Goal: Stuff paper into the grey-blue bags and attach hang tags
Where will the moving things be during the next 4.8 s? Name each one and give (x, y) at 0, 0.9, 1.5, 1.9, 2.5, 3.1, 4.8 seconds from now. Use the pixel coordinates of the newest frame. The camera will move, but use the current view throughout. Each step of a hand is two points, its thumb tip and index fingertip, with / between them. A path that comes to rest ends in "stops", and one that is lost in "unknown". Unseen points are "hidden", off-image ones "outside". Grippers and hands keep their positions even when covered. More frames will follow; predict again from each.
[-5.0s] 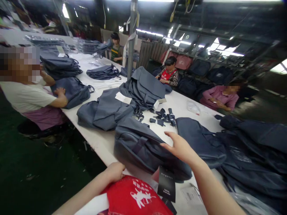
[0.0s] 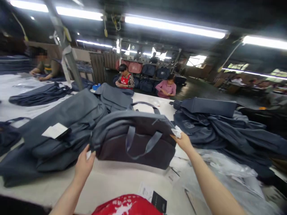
grey-blue zippered bag with handles: (133, 139) (124, 159) (121, 157) (122, 165) (124, 166) (132, 170) (135, 166)
larger crumpled white paper wad: (177, 132) (158, 159) (157, 158) (140, 170) (146, 157) (155, 171) hidden
small white paper wad: (88, 155) (113, 161) (130, 154) (133, 177) (67, 190) (122, 163) (123, 189)
left hand: (94, 155)/(91, 148) (120, 161)/(113, 163) (139, 154)/(136, 164) (138, 176)/(140, 179) (77, 181)/(73, 190) (131, 163)/(125, 171) (131, 193)/(130, 184)
right hand: (170, 136)/(171, 132) (159, 157)/(155, 149) (161, 160)/(157, 151) (148, 169)/(139, 159) (152, 154)/(146, 152) (156, 169)/(152, 160) (136, 179)/(141, 180)

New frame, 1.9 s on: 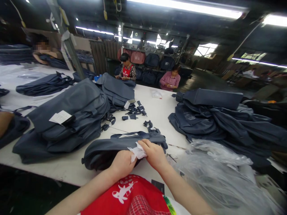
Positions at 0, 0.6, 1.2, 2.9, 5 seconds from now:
grey-blue zippered bag with handles: (123, 149) (123, 151) (132, 154) (136, 148) (123, 145)
larger crumpled white paper wad: (139, 152) (145, 142) (152, 152) hidden hidden
small white paper wad: (133, 158) (76, 166) (122, 145) (124, 168) hidden
left hand: (137, 156)/(138, 159) (84, 160)/(81, 167) (130, 145)/(125, 153) (131, 171)/(130, 165) (104, 156)/(106, 150)
right hand: (147, 151)/(138, 143) (151, 139)/(146, 137) (153, 150)/(150, 143) (136, 160)/(140, 161) (104, 151)/(97, 154)

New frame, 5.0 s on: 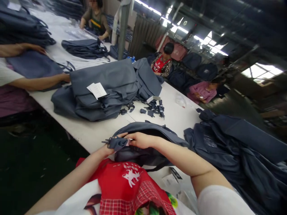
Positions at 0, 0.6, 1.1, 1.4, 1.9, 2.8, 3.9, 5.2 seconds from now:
grey-blue zippered bag with handles: (148, 145) (144, 149) (146, 148) (146, 147) (146, 146) (146, 147) (175, 145) (145, 147)
small white paper wad: hidden hidden hidden (114, 151) (104, 148) (110, 148) hidden hidden
left hand: (126, 145)/(127, 139) (121, 145)/(123, 142) (121, 147)/(120, 150) (118, 149)/(120, 146) (110, 145)/(110, 144) (109, 149)/(113, 148) (168, 145)/(170, 147) (167, 164)/(166, 159)
right hand: (130, 143)/(123, 142) (129, 145)/(123, 144) (121, 147)/(117, 145) (117, 145)/(118, 147) (114, 149)/(119, 154) (113, 148)/(117, 149) (196, 168)/(194, 163) (146, 145)/(146, 142)

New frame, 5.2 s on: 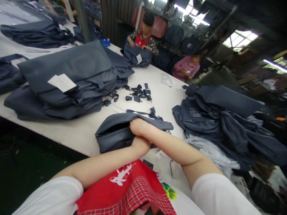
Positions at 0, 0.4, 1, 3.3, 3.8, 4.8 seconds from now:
grey-blue zippered bag with handles: (130, 130) (126, 134) (127, 133) (142, 129) (144, 132) (144, 132)
small white paper wad: hidden hidden hidden (145, 156) (144, 158) (176, 158)
black and pink hang tags: hidden hidden hidden (182, 152) (170, 146) (182, 166)
left hand: (152, 141)/(152, 136) (149, 144)/(150, 142) (153, 143)/(154, 141) (153, 161)/(152, 157) (152, 158)/(148, 156) (183, 173)/(179, 158)

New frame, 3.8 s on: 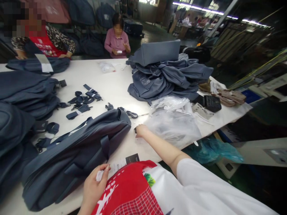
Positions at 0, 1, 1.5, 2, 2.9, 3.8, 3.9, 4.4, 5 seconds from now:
small white paper wad: (100, 176) (124, 149) (113, 153) (117, 155) (124, 157) (121, 161) (120, 160) (118, 158) (117, 159)
black and pink hang tags: (136, 130) (132, 152) (121, 159) (124, 154) (128, 147) (131, 156) (131, 157) (129, 161) (128, 165)
left hand: (108, 168)/(108, 167) (135, 159)/(131, 143) (117, 156)/(118, 152) unknown
right hand: (136, 136)/(137, 130) (135, 142)/(134, 145) (131, 163)/(122, 153) (137, 153)/(132, 149) (134, 149)/(127, 139) (137, 144)/(138, 148) (137, 147)/(138, 151) (134, 145)/(131, 148) (144, 131)/(140, 137)

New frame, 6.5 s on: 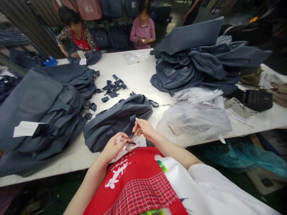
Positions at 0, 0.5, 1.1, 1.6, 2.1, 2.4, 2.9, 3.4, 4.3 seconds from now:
small white paper wad: (119, 139) (103, 143) (97, 141) (90, 150) (88, 162) (87, 156) (91, 157) (90, 156) (89, 138)
black and pink hang tags: (130, 143) (116, 143) (108, 140) (103, 151) (101, 154) (102, 157) (102, 157) (99, 161) (98, 143)
thin hang tag string: (135, 131) (125, 129) (118, 125) hidden hidden hidden hidden hidden hidden
left hand: (128, 139)/(127, 138) (114, 142)/(114, 140) (105, 141)/(106, 140) (100, 146)/(103, 146) (88, 148)/(98, 144) (93, 148)/(98, 144) (99, 153)/(96, 144) (101, 153)/(103, 148) (95, 134)/(99, 137)
right hand: (136, 117)/(136, 124) (124, 115)/(125, 123) (118, 115)/(121, 121) (111, 121)/(110, 127) (99, 121)/(102, 128) (97, 124)/(98, 132) (103, 121)/(103, 129) (101, 123)/(104, 131) (114, 129)/(111, 125)

